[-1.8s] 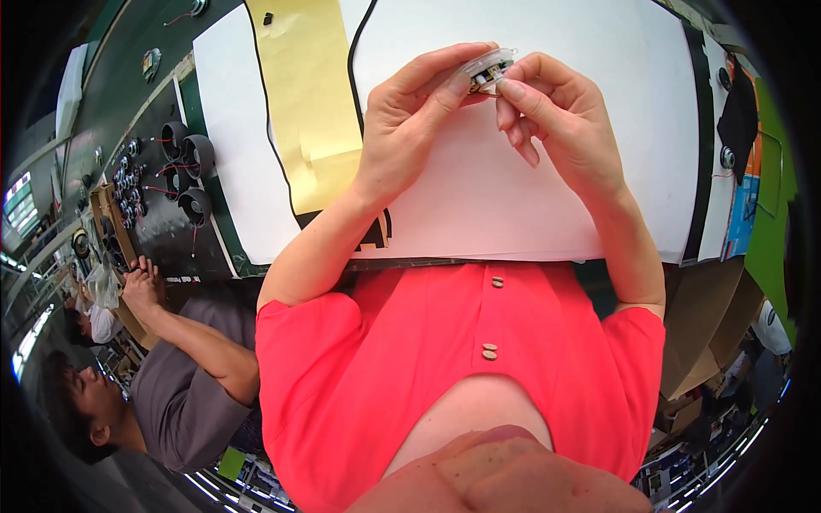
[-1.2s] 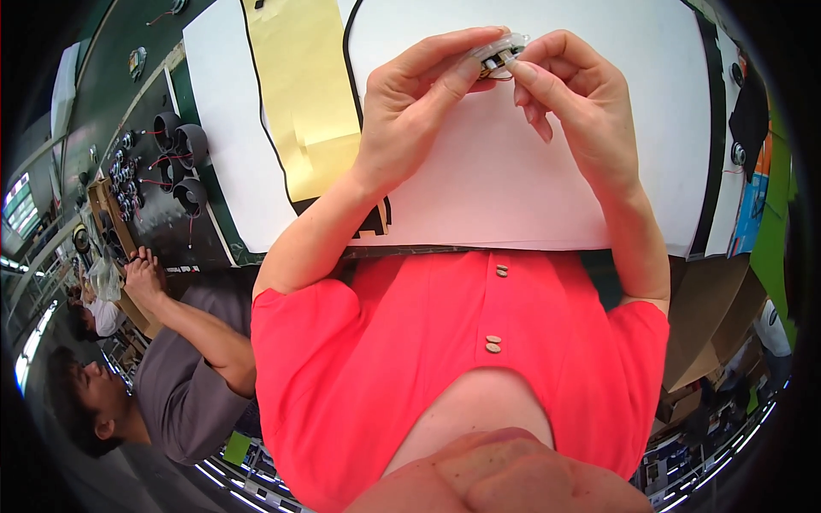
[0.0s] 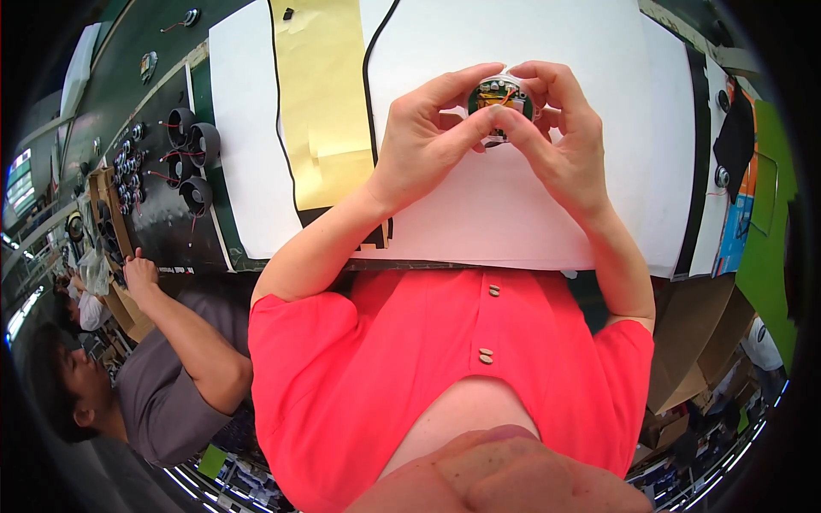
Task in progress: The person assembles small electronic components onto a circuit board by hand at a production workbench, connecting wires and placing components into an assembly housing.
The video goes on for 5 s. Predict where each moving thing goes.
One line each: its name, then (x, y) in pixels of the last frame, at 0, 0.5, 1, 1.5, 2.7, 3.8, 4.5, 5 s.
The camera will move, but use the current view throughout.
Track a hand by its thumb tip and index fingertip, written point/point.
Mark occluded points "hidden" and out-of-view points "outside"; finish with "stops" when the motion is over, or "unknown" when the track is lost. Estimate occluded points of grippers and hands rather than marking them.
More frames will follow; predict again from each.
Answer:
round circuit board assembly with battery in clear housing: (500, 105) (500, 117) (500, 117) (504, 125) (502, 120) stops
left hand: (499, 115)/(501, 69) (497, 114)/(500, 80) (496, 112)/(502, 78) (494, 114)/(502, 90) (489, 106)/(496, 84) stops
right hand: (503, 104)/(515, 78) (504, 101)/(511, 88) (511, 90)/(510, 90) (506, 92)/(510, 94) (510, 103)/(503, 81) (510, 104)/(498, 76) stops

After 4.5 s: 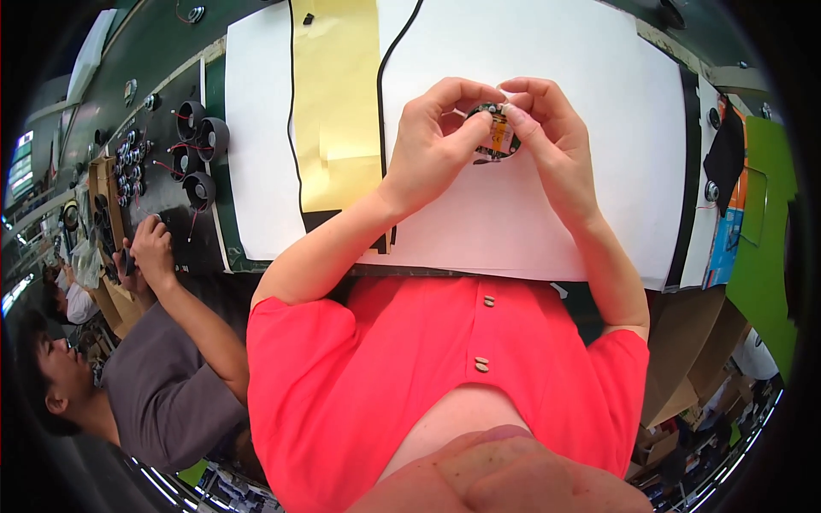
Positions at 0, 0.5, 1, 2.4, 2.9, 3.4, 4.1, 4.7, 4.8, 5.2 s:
round circuit board assembly with battery in clear housing: (495, 132) (495, 136) (512, 133) outside hidden hidden outside stops
left hand: (486, 117)/(499, 103) (490, 120)/(498, 100) (485, 102)/(508, 89) (376, 225)/(369, 222) (371, 207)/(365, 202) (374, 215)/(370, 209) outside outside outside outside
right hand: (511, 113)/(502, 89) (510, 115)/(505, 92) (533, 102)/(524, 83) outside (424, 150)/(393, 123) (423, 242)/(391, 225) (433, 205)/(414, 191) (436, 207)/(423, 190) (436, 204)/(421, 188) (432, 210)/(416, 195)

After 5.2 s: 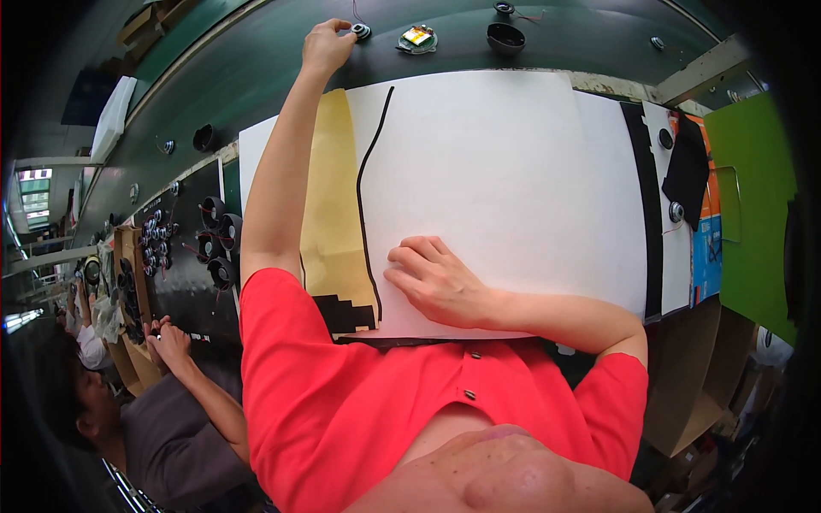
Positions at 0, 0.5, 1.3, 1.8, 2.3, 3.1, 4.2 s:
small round speaker with wire: (504, 9) (504, 9) (504, 9) outside (463, 5) stops
left hand: (352, 34)/(349, 30) (335, 238)/(338, 233) (341, 293)/(336, 287) (327, 297)/(325, 294) (338, 217)/(335, 214) (435, 7)/(431, 7) (404, 30)/(402, 31)
right hand: (412, 286)/(397, 275) (422, 242)/(404, 234) (505, 10)/outside (473, 1)/outside (498, 5)/(504, 4) (443, 227)/(428, 216) (452, 219)/(432, 204)

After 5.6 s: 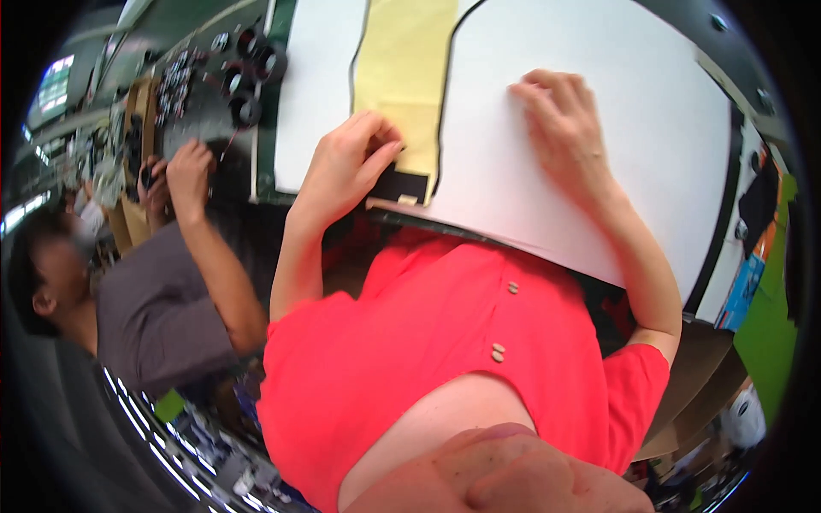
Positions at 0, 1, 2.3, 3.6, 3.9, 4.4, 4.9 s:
right hand: (537, 114)/(521, 91) (501, 130)/(494, 115) (518, 119)/(504, 98) (516, 111)/(504, 94) (531, 114)/(512, 90) (535, 119)/(524, 96) (536, 120)/(528, 109)

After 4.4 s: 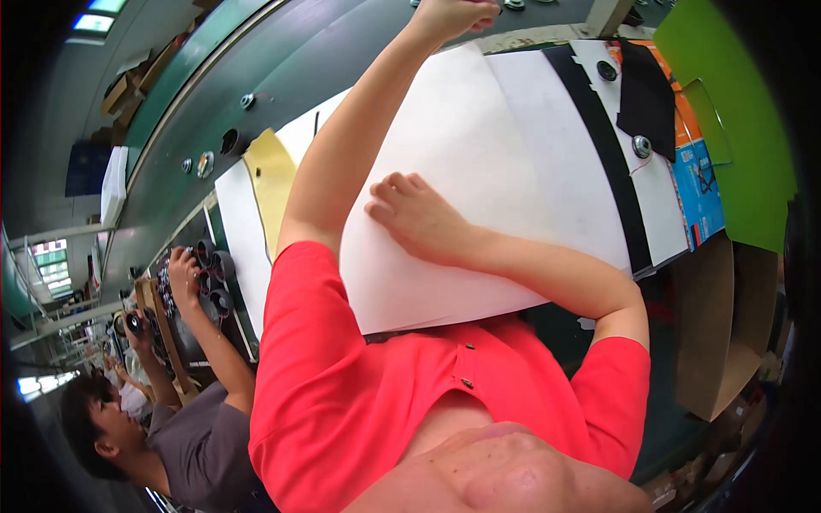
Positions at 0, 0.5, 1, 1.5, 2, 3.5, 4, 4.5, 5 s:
round circuit board assembly with battery in clear housing: hidden hidden hidden outside outside (397, 189) (392, 180) stops
left hand: (494, 7)/(492, 10) outside (500, 10)/(495, 9) (438, 48)/(449, 33) (394, 91)/(408, 78) (362, 204)/(377, 172) (360, 202)/(375, 172) (360, 201)/(370, 169) (368, 203)/(376, 171)
right hand: (396, 221)/(376, 210) (395, 222)/(384, 218) (399, 214)/(385, 210) outside (467, 7)/outside (396, 190)/(391, 182) (395, 201)/(392, 191) (398, 194)/(396, 190) (397, 199)/(395, 198)

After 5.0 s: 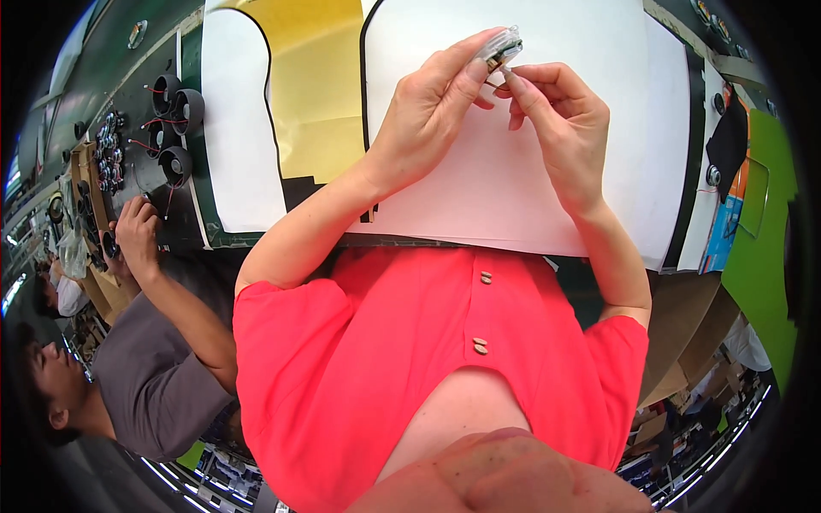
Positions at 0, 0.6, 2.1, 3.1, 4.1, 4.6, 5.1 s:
round circuit board assembly with battery in clear housing: (499, 53) (504, 59) (510, 73) (502, 106) (502, 109) (503, 115) (495, 114)
left hand: (484, 67)/(501, 35) (486, 72)/(505, 42) (490, 89)/(512, 60) (479, 75)/(508, 76) (495, 99)/(500, 78) (491, 102)/(493, 82) (483, 92)/(483, 82)
right hand: (515, 81)/(506, 77) (514, 88)/(507, 84) (509, 101)/(512, 100) (515, 90)/(511, 65) (513, 81)/(513, 75) (512, 83)/(512, 77) (507, 93)/(503, 82)

